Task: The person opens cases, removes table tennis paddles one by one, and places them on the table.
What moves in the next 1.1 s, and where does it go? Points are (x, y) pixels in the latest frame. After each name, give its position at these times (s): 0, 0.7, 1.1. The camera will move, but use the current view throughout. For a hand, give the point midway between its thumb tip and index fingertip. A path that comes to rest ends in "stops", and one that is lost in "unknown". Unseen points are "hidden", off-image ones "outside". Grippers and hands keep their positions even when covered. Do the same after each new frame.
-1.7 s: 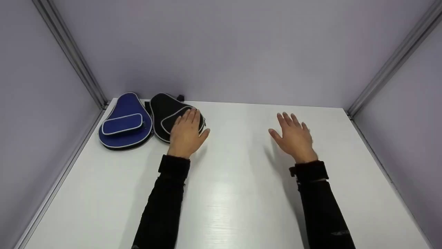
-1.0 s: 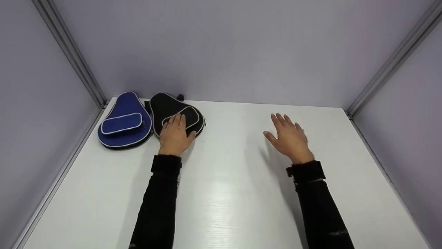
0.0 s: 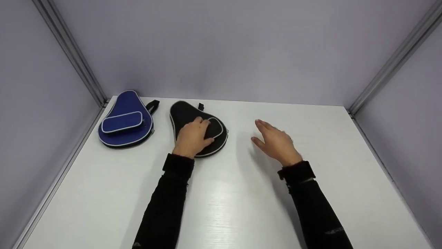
black paddle case with white piping: (198, 129) (206, 138) (214, 142)
left hand: (212, 130) (219, 137) (226, 142)
right hand: (254, 129) (249, 140) (247, 146)

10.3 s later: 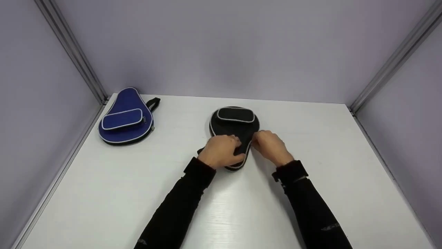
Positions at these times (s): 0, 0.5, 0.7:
left hand: (243, 151) (241, 149) (231, 141)

